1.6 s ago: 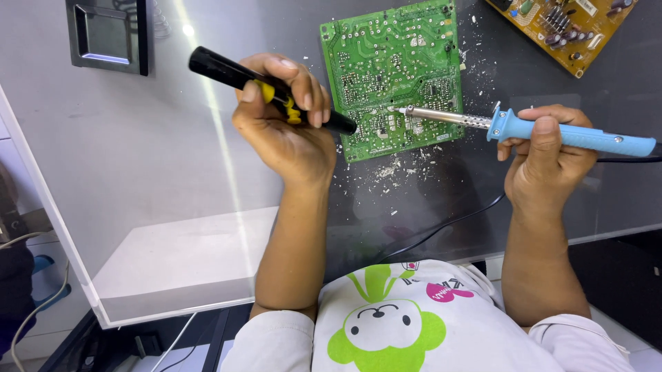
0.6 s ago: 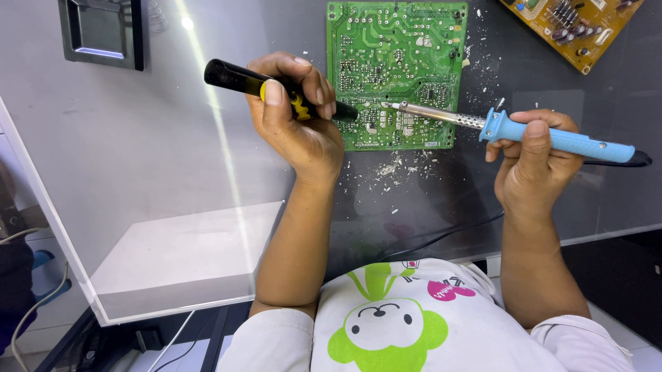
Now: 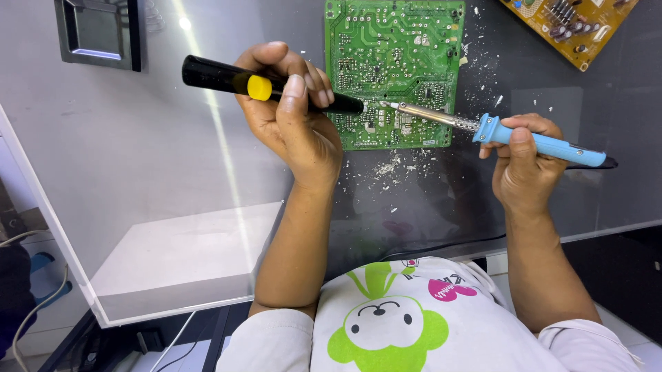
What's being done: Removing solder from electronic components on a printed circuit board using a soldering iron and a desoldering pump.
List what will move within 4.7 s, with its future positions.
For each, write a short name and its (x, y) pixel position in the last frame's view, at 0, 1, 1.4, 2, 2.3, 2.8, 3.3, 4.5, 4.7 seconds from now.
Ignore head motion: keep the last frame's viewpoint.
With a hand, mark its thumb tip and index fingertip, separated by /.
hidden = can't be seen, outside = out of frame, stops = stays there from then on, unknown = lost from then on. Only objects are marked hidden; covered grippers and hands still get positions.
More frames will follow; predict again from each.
black and yellow desoldering pump: (274, 88) (320, 78) (340, 73) (179, 121) (214, 114) (241, 104) (247, 102) (263, 93) (264, 87)
blue-handled soldering iron: (501, 133) (493, 144) (527, 144) (501, 161) (484, 161) (482, 161) (479, 163) (472, 167) (467, 171)
left hand: (294, 80)/(281, 56) (357, 77)/(325, 36) (373, 83)/(359, 32) (153, 121)/(183, 113) (194, 112)/(219, 110) (219, 101)/(251, 100) (230, 101)/(258, 97) (260, 90)/(263, 71) (271, 85)/(257, 56)
right hand: (519, 129)/(511, 127) (509, 144)/(502, 136) (556, 146)/(542, 139) (520, 167)/(512, 153) (502, 166)/(496, 152) (499, 165)/(492, 152) (493, 167)/(486, 155) (480, 168)/(477, 162) (470, 174)/(473, 168)

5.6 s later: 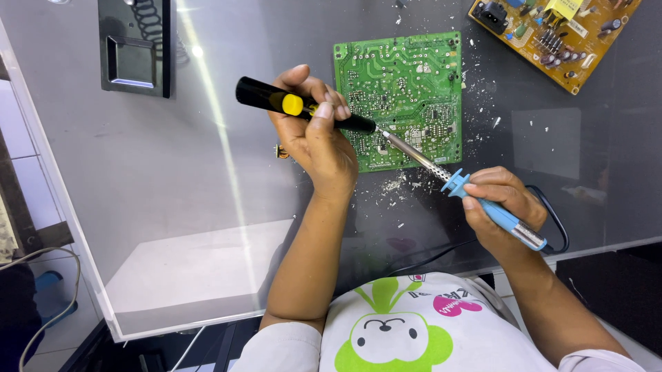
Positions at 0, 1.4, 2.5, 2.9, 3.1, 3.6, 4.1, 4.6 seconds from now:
black and yellow desoldering pump: (306, 109) (249, 126) (288, 81) (300, 85) (301, 85) (303, 86) (303, 85) (309, 86)
blue-handled soldering iron: (463, 189) (464, 195) (456, 194) (493, 167) (490, 161) (490, 159) (492, 149) (497, 145)
left hand: (324, 104)/(303, 76) (234, 115)/(221, 82) (314, 79)/(277, 36) (333, 82)/(294, 37) (332, 82)/(296, 37) (331, 83)/(298, 39) (332, 81)/(299, 40) (338, 83)/(305, 42)
right hand: (466, 193)/(468, 192) (468, 203)/(470, 192) (455, 204)/(460, 192) (519, 166)/(501, 160) (516, 157)/(498, 154) (516, 152)/(495, 152) (509, 141)/(495, 140) (496, 144)/(493, 137)

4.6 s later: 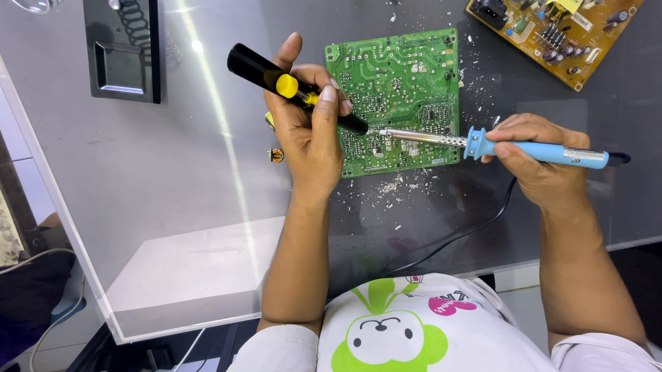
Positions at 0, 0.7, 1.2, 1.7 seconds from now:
black and yellow desoldering pump: (298, 91) (326, 95) (261, 146) (245, 131)
blue-handled soldering iron: (494, 146) (500, 156) (488, 171) (453, 139)
green printed circuit board: (394, 102) (397, 102) (394, 102) (376, 81)
left hand: (327, 88)/(293, 45) (359, 94)/(327, 47) (187, 200)/(297, 162) (247, 125)/(228, 91)
right hand: (494, 145)/(491, 137) (516, 151)/(503, 146) (523, 174)/(502, 167) (491, 141)/(469, 135)

